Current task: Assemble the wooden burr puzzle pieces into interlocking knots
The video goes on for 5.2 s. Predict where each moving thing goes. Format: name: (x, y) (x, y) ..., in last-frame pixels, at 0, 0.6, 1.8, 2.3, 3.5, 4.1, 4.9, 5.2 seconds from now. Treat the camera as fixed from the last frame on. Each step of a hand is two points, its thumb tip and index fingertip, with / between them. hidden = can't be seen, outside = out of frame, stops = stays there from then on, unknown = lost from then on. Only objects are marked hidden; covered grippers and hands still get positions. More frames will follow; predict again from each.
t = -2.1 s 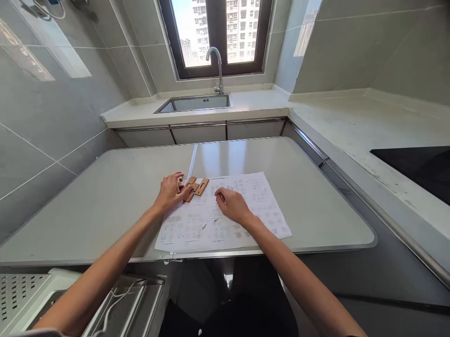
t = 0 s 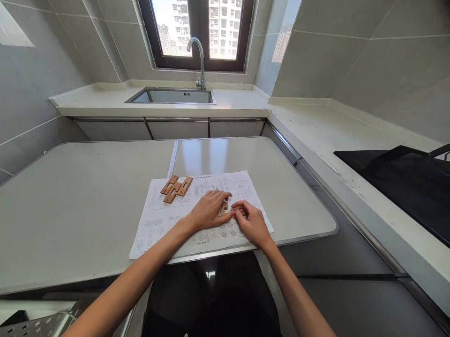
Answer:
light notched wooden puzzle piece: hidden (210, 208) (214, 204) (215, 205) (215, 205) (205, 190) (209, 194) (209, 195)
light notched wooden puzzle piece: hidden (223, 210) (221, 207) (219, 209) (219, 205) (206, 188) (209, 193) (209, 194)
light notched wooden puzzle piece: (224, 207) (212, 214) (212, 214) (212, 214) (212, 214) (211, 211) (217, 214) (220, 213)
left hand: (233, 213)/(233, 200) (216, 223)/(215, 203) (217, 224)/(220, 200) (218, 226)/(221, 201) (216, 227)/(221, 203) (213, 201)/(209, 185) (215, 205)/(212, 188) (216, 206)/(213, 189)
right hand: (236, 210)/(232, 209) (223, 222)/(224, 213) (224, 212)/(225, 207) (221, 215)/(224, 209) (221, 212)/(225, 209) (214, 218)/(215, 213) (218, 217)/(219, 215) (220, 215)/(220, 207)

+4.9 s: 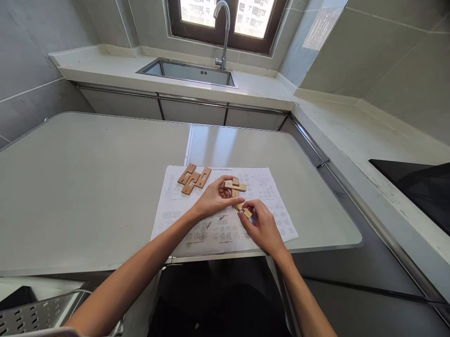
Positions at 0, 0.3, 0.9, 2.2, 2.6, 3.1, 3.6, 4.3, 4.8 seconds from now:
light notched wooden puzzle piece: (236, 188) (236, 189) (237, 189) (240, 196) (241, 200) stops
light notched wooden puzzle piece: (236, 186) (236, 188) (237, 189) (240, 195) stops
light notched wooden puzzle piece: (244, 211) (247, 210) (250, 213) (254, 204) stops
left hand: (244, 201)/(238, 181) (246, 203)/(239, 182) (246, 204)/(240, 184) (249, 214)/(244, 190) (248, 217)/(245, 193) stops
right hand: (242, 213)/(243, 211) (245, 212)/(244, 203) (245, 210)/(245, 206) (250, 209)/(252, 205) stops

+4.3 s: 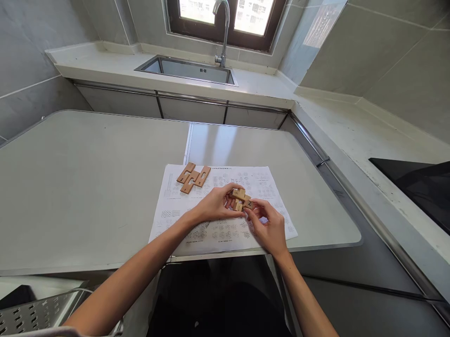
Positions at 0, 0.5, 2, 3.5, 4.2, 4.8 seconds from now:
light notched wooden puzzle piece: (240, 199) (240, 200) (239, 201) (241, 204) stops
left hand: (246, 217)/(243, 193) (247, 216)/(243, 193) (248, 216)/(244, 194) (249, 224)/(246, 197) (248, 229)/(246, 202) (250, 224)/(246, 200)

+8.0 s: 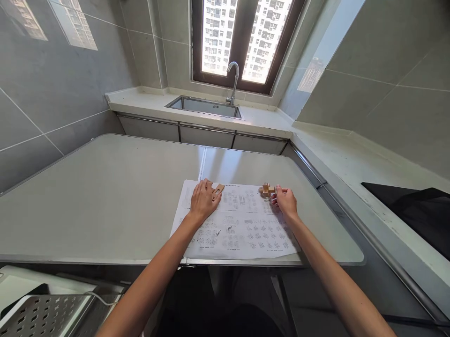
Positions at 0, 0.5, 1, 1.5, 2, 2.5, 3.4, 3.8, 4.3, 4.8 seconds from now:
brown slotted wooden slat: (218, 191) (229, 201) (230, 203) (232, 204) (233, 204) (237, 194) (243, 186) stops
brown notched wooden slat: hidden (222, 191) (221, 192) (223, 191) (225, 190) (226, 186) (233, 191) stops
left hand: (219, 194)/(215, 185) (231, 201)/(228, 193) (222, 193)/(217, 192) (222, 192)/(219, 195) (223, 191)/(222, 194) (226, 188)/(224, 190) (234, 194)/(232, 197) (234, 194)/(232, 198) stops
right hand: (277, 185)/(277, 191) (239, 194)/(239, 195) (235, 196)/(234, 198) (229, 205)/(233, 203) (228, 209)/(234, 208) (234, 195)/(235, 200) (244, 187)/(240, 191) (242, 189)/(238, 188) (242, 191)/(238, 180) (241, 191)/(238, 180)

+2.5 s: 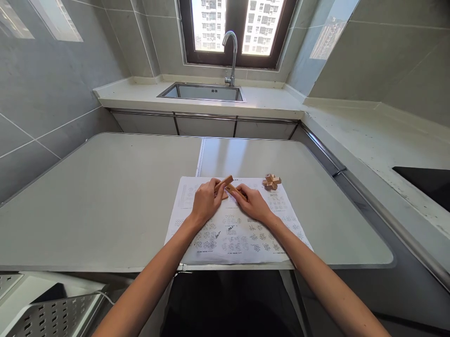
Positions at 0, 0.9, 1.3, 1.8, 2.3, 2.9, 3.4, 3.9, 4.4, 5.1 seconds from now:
brown slotted wooden slat: (236, 192) (243, 182) stops
brown notched wooden slat: (224, 183) (231, 190) stops
left hand: (224, 185)/(222, 187) (232, 192)/(231, 195) (233, 192)/(231, 196) stops
right hand: (233, 192)/(235, 198) (244, 183)/(240, 186) (242, 185)/(238, 184) (242, 188)/(237, 175) (241, 188)/(237, 175) (240, 188)/(236, 174) (239, 189)/(236, 174) (242, 188)/(236, 173) (243, 187)/(237, 172) (239, 197)/(236, 175)

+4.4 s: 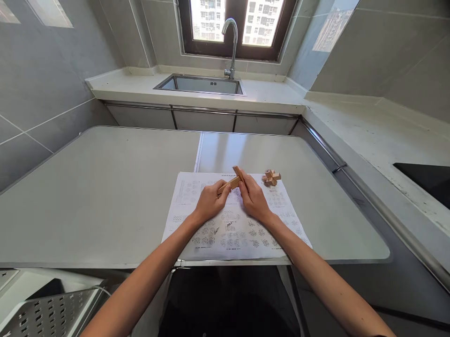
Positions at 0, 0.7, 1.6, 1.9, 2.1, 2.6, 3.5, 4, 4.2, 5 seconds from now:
brown slotted wooden slat: (240, 176) (240, 178) (239, 179) (239, 178) (236, 180) (230, 182) (221, 171) (215, 168) stops
brown notched wooden slat: (229, 185) (230, 186) (230, 186) (231, 186) (230, 186) (229, 184) (220, 175) (215, 170) stops
right hand: (241, 183)/(235, 167) (237, 193)/(234, 171) (242, 187)/(234, 170) (241, 187)/(234, 169) (239, 188)/(231, 171) (233, 190)/(224, 173) (230, 191)/(229, 175) (223, 200)/(220, 192) (223, 201)/(220, 194) (223, 197)/(227, 196)

